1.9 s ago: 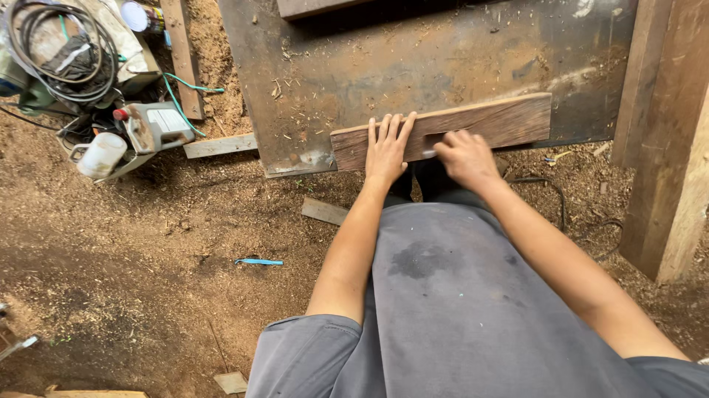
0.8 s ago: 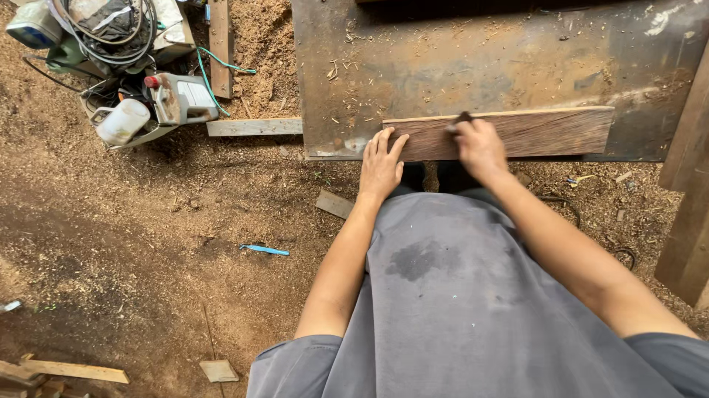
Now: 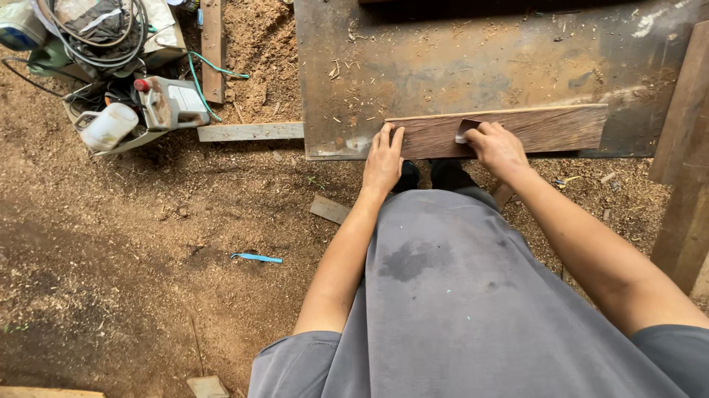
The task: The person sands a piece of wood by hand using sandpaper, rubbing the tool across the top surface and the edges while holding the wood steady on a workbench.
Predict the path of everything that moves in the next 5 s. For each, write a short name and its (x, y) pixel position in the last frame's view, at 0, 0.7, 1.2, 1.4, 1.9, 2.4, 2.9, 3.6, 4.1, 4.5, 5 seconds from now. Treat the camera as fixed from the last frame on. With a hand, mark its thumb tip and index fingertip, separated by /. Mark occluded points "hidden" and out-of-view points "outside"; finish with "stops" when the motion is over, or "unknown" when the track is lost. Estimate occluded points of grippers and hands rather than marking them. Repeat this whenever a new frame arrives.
folded piece of dark brown sandpaper: (466, 130) (401, 142) (412, 118) (401, 126) (433, 102) (446, 119) (494, 110) (489, 125) (516, 118) (535, 118) (549, 109)
left hand: (399, 158)/(401, 127) (393, 157)/(388, 120) (397, 156)/(385, 120) (397, 156)/(386, 118) (402, 156)/(388, 120) (414, 169)/(420, 128) (415, 171)/(424, 124) (421, 177)/(432, 130) (435, 170)/(448, 127) (461, 164)/(464, 121) (468, 172)/(480, 124)
right hand: (465, 143)/(462, 137) (410, 154)/(406, 147) (411, 140)/(401, 129) (410, 138)/(401, 129) (421, 118)/(427, 112) (444, 133)/(444, 125) (476, 120)/(482, 112) (488, 133)/(488, 127) (517, 132)/(516, 126) (542, 133)/(540, 126) (543, 122)/(541, 114)

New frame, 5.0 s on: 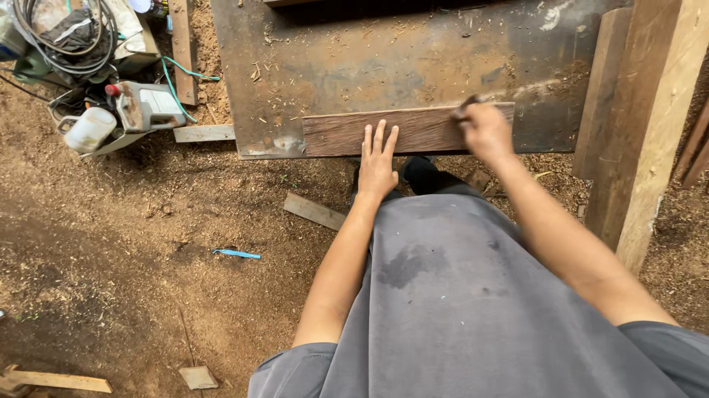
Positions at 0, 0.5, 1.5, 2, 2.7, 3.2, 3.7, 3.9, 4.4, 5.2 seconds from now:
folded piece of dark brown sandpaper: (466, 108) (431, 135) (465, 103) (434, 134) (432, 133) (438, 138) (440, 121) (486, 106) stops
left hand: (392, 173)/(396, 126) (395, 172)/(405, 129) (389, 176)/(410, 129) (398, 182)/(410, 129) (411, 180)/(408, 128) (416, 182)/(410, 127) stops
right hand: (462, 122)/(460, 114) (449, 140)/(444, 134) (459, 120)/(456, 113) (450, 138)/(447, 134) (443, 140)/(441, 138) (448, 148)/(450, 144) (448, 134)/(445, 128) (486, 122)/(486, 114) (485, 119)/(479, 116) (486, 124)/(481, 120)

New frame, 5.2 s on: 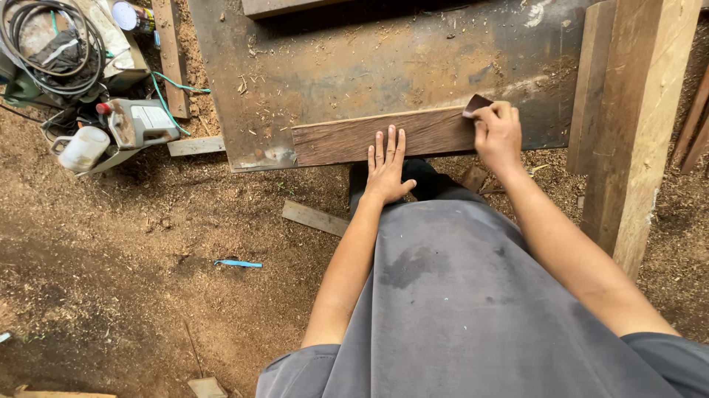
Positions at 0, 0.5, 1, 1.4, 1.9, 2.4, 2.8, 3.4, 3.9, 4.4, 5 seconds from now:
folded piece of dark brown sandpaper: (476, 106) (430, 128) (418, 129) (424, 138) (425, 138) (466, 111) (467, 113) (469, 135) (458, 125) (478, 107) (446, 125)
right hand: (480, 120)/(475, 117) (435, 144)/(426, 138) (425, 143)/(421, 134) (435, 153)/(425, 145) (439, 151)/(425, 141) (470, 126)/(458, 123) (470, 128)/(459, 126) (479, 141)/(470, 137) (469, 135)/(464, 131) (489, 118)/(476, 117) (459, 131)/(451, 130)

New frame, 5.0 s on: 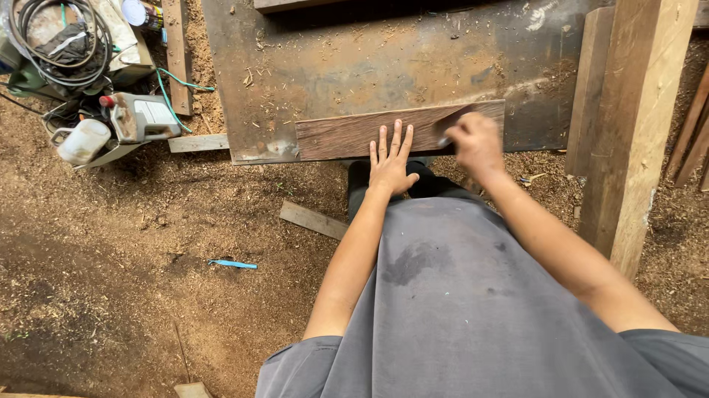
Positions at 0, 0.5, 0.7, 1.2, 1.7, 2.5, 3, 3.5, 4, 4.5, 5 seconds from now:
folded piece of dark brown sandpaper: (449, 127) (430, 137) (468, 121) (445, 114) (415, 126) (432, 110) (394, 112) (313, 127) (303, 138) (328, 116) (341, 117)
left hand: (415, 179)/(409, 126) (416, 180)/(410, 127) (410, 177)/(406, 128) (343, 156)/(354, 129) (347, 164)/(356, 133) (345, 159)/(348, 131) (318, 155)/(316, 132) (304, 160)/(298, 132) (291, 151)/(290, 134) (294, 154)/(288, 131) (312, 155)/(306, 136)
right hand: (461, 134)/(453, 132) (445, 153)/(433, 146) (469, 134)/(460, 128) (449, 126)/(440, 123) (425, 134)/(417, 130) (433, 125)/(420, 122) (400, 125)/(389, 120) (326, 144)/(309, 136) (322, 153)/(302, 144) (334, 132)/(326, 123) (342, 133)/(339, 123)

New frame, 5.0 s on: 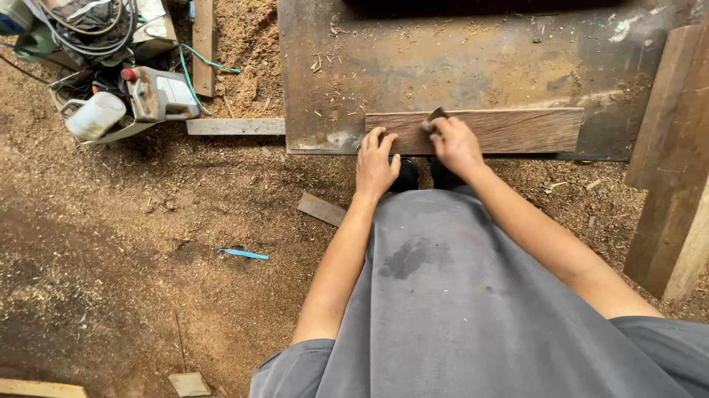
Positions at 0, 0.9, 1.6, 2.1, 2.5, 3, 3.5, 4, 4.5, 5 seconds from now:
folded piece of dark brown sandpaper: (434, 119) (436, 139) (445, 143) (457, 141) (476, 140) (515, 120) (493, 137) (484, 145) (525, 125) (529, 122)
left hand: (397, 157)/(394, 136) (411, 162)/(411, 140) (413, 166)/(414, 141) (430, 171)/(439, 131) (432, 177)/(450, 139) (433, 174)/(449, 139) (445, 172)/(465, 137) (444, 171)/(462, 138) (448, 167)/(461, 139) (450, 164)/(462, 139)
right hand: (433, 136)/(431, 126) (447, 151)/(438, 145) (455, 160)/(444, 155) (470, 160)/(461, 149) (485, 157)/(477, 149) (522, 129)/(516, 130) (504, 148)/(498, 142) (497, 163)/(488, 159) (534, 138)/(525, 133) (533, 135)/(527, 134)

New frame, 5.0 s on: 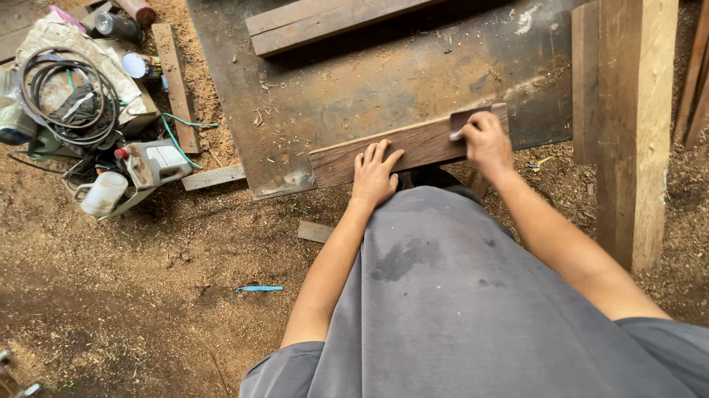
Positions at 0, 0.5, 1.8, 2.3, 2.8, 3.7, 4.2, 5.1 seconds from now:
folded piece of dark brown sandpaper: (462, 123) (427, 156) (423, 154) (423, 136) (428, 126) (456, 123) (467, 117) (481, 125)
left hand: (394, 178)/(400, 152) (395, 179)/(401, 152) (381, 181)/(387, 152) (374, 186)/(381, 156) (378, 192)/(384, 157) (433, 183)/(428, 141) (441, 175)/(434, 140) (448, 174)/(437, 139)
right hand: (469, 134)/(462, 135) (440, 164)/(430, 162) (436, 166)/(433, 163) (436, 143)/(431, 142) (439, 137)/(433, 135) (470, 135)/(461, 129) (474, 129)/(468, 119) (498, 135)/(483, 131)

